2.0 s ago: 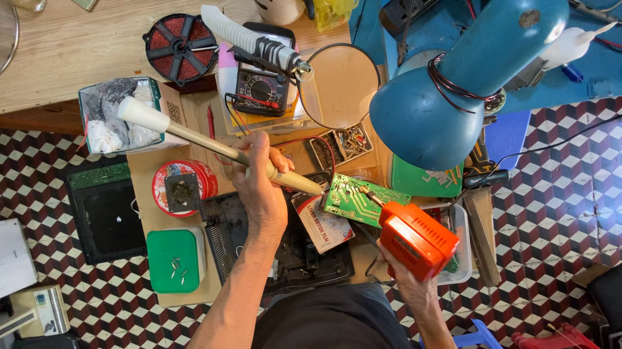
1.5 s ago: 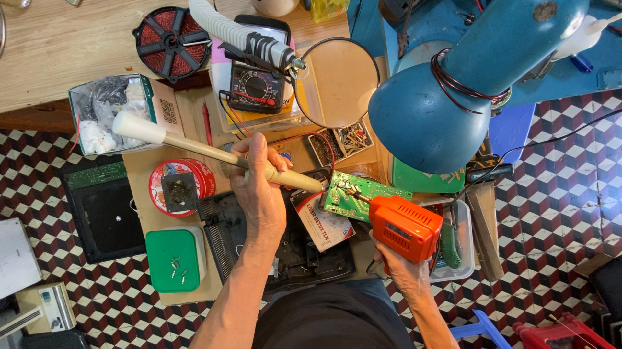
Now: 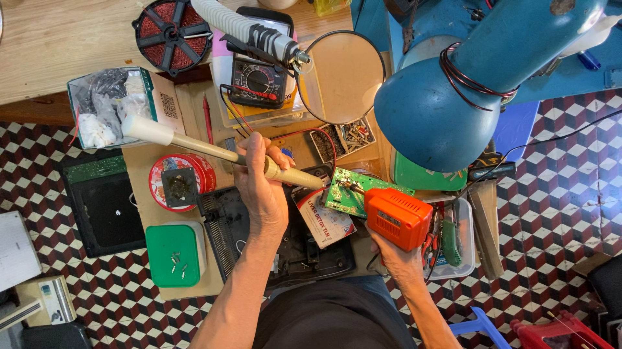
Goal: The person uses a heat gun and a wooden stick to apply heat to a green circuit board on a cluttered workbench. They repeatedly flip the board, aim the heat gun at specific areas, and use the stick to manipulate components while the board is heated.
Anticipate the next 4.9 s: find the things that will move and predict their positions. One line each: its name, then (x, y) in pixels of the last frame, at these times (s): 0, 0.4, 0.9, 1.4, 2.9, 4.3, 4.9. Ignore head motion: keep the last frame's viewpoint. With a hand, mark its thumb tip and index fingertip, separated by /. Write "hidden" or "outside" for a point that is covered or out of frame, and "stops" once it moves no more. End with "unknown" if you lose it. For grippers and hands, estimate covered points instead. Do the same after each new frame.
orange soldering gun: (398, 219) (398, 219) (399, 219) (438, 229) (563, 177) (397, 206) (397, 207)
beige stick-shaped desoldering pump: (227, 155) (227, 156) (226, 157) (235, 149) (230, 160) (235, 158) (240, 154)
left hand: (256, 142)/(264, 147) (255, 143)/(263, 148) (254, 143)/(262, 151) (258, 133)/(271, 138) (250, 147)/(264, 150) (269, 145)/(269, 148) (274, 141)/(273, 144)
right hand: (370, 233)/(371, 231) (371, 233)/(372, 230) (371, 229)/(372, 228) (409, 225)/(401, 223) (512, 165)/(505, 165) (369, 218)/(370, 222) (369, 219)/(371, 220)

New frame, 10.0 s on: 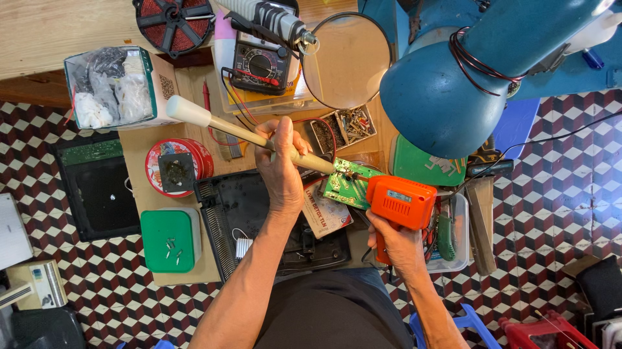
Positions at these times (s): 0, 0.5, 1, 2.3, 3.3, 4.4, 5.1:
orange soldering gun: (400, 204) (401, 204) (402, 203) (497, 229) (551, 144) (459, 228) (446, 206)
beige stick-shaped desoldering pump: (254, 138) (266, 151) (277, 184) (219, 155) (223, 163) (224, 165) (228, 161)
left hand: (286, 124)/(286, 130) (300, 136)/(294, 137) (317, 161)/(303, 159) (246, 141)/(252, 150) (237, 145)/(232, 145) (240, 151)/(234, 151) (250, 147)/(245, 146)
right hand: (371, 215)/(373, 215) (372, 214)/(373, 216) (374, 214)/(375, 216) (456, 220)/(458, 212) (511, 139)/(507, 140) (457, 242)/(486, 241) (441, 225)/(473, 216)

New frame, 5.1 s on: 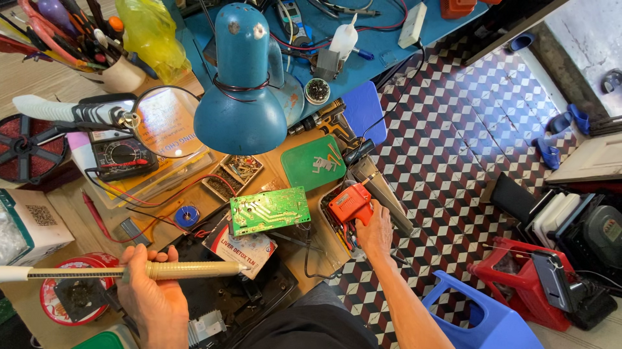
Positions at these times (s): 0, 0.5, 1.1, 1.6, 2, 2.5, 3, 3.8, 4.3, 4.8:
beige stick-shaped desoldering pump: (119, 272) (120, 269) (119, 269) (121, 273) (128, 283) (128, 292) (133, 282) (133, 282) (101, 312) outside
left hand: (137, 248)/(133, 250) (138, 245)/(135, 248) (138, 246)/(135, 249) (138, 250)/(133, 253) (141, 260)/(134, 256) (141, 272)/(130, 265) (143, 264)/(139, 255) (188, 268)/(191, 258) (158, 284)/(146, 273) (169, 334)/(150, 322)
right hand: (357, 221)/(373, 200) (362, 229)/(378, 212) (363, 227)/(375, 213) (363, 228)/(375, 213) (355, 222)/(368, 204) (276, 261)/(274, 244) (243, 279)/(240, 253) (228, 286)/(214, 258) (359, 242)/(371, 219) (354, 232)/(362, 199)

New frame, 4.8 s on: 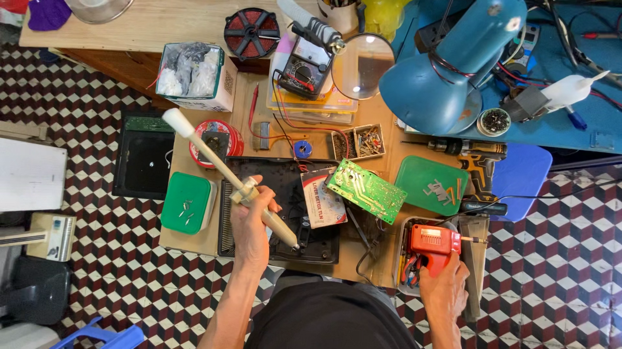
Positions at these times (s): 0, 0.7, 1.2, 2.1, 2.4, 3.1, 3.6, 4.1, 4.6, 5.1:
orange soldering gun: (434, 242) (435, 249) (435, 249) (435, 249) (435, 249) (435, 249) (435, 249) (435, 249) (437, 256) (435, 260)
beige stick-shaped desoldering pump: (235, 181) (313, 172) (327, 167) (331, 167) (330, 166) (330, 166) (331, 166) (325, 159) (276, 122) (273, 116)
left hand: (268, 193)/(262, 178) (331, 178)/(330, 178) (338, 180)/(340, 177) (342, 180)/(341, 180) (341, 181)/(341, 180) (341, 182)/(340, 182) (342, 182)/(342, 181) (336, 171)/(337, 167) (294, 129)/(294, 129) (302, 121)/(300, 116)
right hand: (422, 269)/(456, 251) (354, 212)/(372, 175) (355, 208)/(368, 174) (356, 210)/(368, 175) (357, 208)/(367, 175) (357, 206)/(367, 175) (358, 209)/(369, 176) (356, 213)/(375, 174) (418, 279)/(454, 271) (424, 280)/(457, 276)

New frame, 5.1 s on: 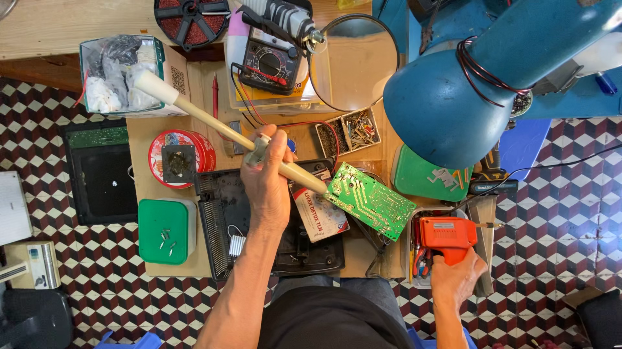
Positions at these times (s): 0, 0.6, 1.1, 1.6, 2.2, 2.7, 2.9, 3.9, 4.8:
orange soldering gun: (447, 236) (446, 233) (406, 216) (406, 213) (408, 216) (458, 248) (458, 244) (458, 261) (458, 261)
beige stick-shaped desoldering pump: (239, 139) (242, 159) (242, 170) (245, 172) (245, 168) (257, 156) (284, 169) (361, 298) (400, 319)
left hand: (280, 139)/(274, 128) (283, 149)/(274, 147) (288, 153)/(282, 155) (294, 154)/(287, 158) (288, 153)/(285, 153) (273, 149)/(283, 146) (258, 153)/(296, 154) (342, 299)/(326, 295) (386, 338)/(384, 327)
right hand: (439, 261)/(472, 250) (403, 237)/(406, 230) (375, 226)/(378, 230) (374, 224)/(377, 228) (376, 225)/(380, 228) (454, 265)/(481, 265) (447, 262)/(477, 261) (446, 313)/(425, 283) (445, 307)/(430, 301)

